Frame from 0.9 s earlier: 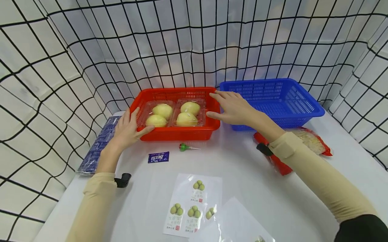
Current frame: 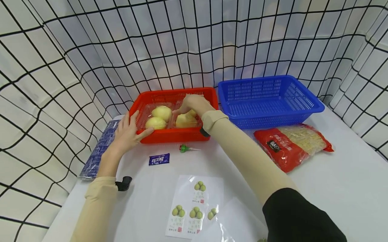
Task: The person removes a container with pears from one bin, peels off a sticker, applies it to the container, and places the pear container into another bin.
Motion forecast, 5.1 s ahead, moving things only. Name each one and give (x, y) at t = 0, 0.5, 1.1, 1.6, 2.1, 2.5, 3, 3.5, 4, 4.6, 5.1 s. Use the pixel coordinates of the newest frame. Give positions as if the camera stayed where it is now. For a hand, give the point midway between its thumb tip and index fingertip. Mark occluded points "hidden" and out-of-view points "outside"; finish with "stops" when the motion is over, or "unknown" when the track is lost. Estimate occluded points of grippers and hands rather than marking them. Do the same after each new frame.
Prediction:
clear plastic container with two pears: (187, 117) (187, 117) (189, 115) (189, 116) (190, 116) (190, 109) (192, 107) (211, 121) (227, 147) (240, 166) (239, 163)
right hand: (173, 110) (174, 116) (177, 106) (175, 105) (175, 103) (176, 93) (177, 92) (199, 109) (215, 138) (225, 158) (223, 157)

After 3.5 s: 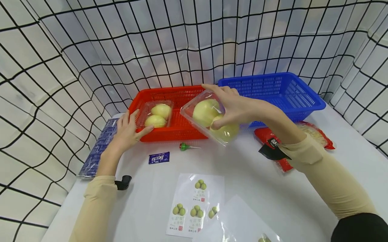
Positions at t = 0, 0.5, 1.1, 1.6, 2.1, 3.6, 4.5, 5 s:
clear plastic container with two pears: (212, 119) (230, 147) (248, 163) (246, 160) (246, 161) (247, 151) stops
left hand: (140, 118) (139, 118) (140, 118) (140, 118) (140, 118) (174, 184) stops
right hand: (200, 107) (215, 137) (226, 157) (224, 156) (225, 156) (221, 149) (190, 181) (191, 184)

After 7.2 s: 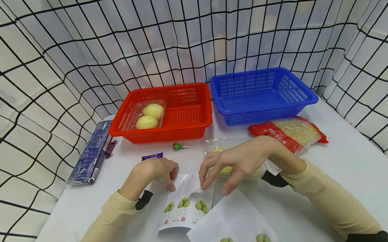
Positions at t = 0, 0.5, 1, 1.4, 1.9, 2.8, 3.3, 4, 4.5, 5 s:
clear plastic container with two pears: (230, 159) (230, 159) (230, 159) (230, 159) (230, 159) (230, 159) (230, 159) (230, 159) (237, 160) (234, 151)
pear label sticker: (197, 195) (216, 173) (231, 157) (230, 156) (230, 156) (230, 157) (230, 157) (230, 157) (228, 159) (229, 149)
left hand: (166, 185) (168, 182) (201, 151) (206, 156) stops
right hand: (206, 192) (220, 164) (222, 144) (217, 143) (216, 147) (216, 145) (216, 146) (219, 139) (213, 156) (213, 149)

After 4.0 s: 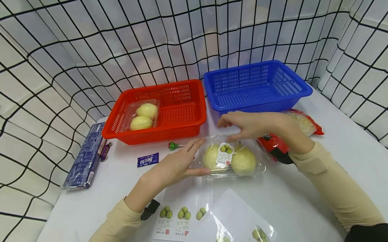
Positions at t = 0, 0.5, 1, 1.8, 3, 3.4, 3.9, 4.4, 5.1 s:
clear plastic container with two pears: (232, 159) (231, 158) (228, 149) (243, 84) hidden (235, 94) (232, 96) stops
pear label sticker: (225, 155) (223, 157) (224, 146) (243, 78) hidden (236, 89) (233, 92) stops
right hand: (213, 136) (207, 154) (208, 147) (226, 82) unknown

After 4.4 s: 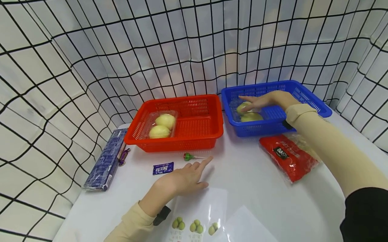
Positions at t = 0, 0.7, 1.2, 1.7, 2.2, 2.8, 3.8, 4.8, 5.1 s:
clear plastic container with two pears: (162, 126) (162, 126) (162, 126) (162, 126) (181, 125) (184, 124) (183, 120) (207, 117) (229, 143)
left hand: (203, 170) (159, 131) (138, 132) stops
right hand: (232, 104) (213, 94) (162, 105) (143, 133) (160, 131) (163, 117) (166, 113) (192, 117) (215, 143)

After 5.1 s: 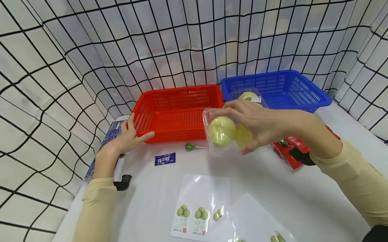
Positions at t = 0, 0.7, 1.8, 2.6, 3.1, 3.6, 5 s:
clear plastic container with two pears: (233, 132) (251, 160) (248, 160) (230, 158) (229, 154) stops
white sticker sheet with pear labels: (250, 221) (250, 221) (250, 221) (250, 221) (258, 224) (256, 217) (254, 209)
pear label sticker: (277, 237) (277, 237) (277, 237) (277, 237) (277, 237) (272, 228) (267, 210)
left hand: (137, 123) (138, 125) (141, 123) (220, 171) (242, 195) (246, 198) (244, 194)
right hand: (218, 134) (230, 161) (242, 146) (226, 149) (237, 132) (241, 134) (263, 196)

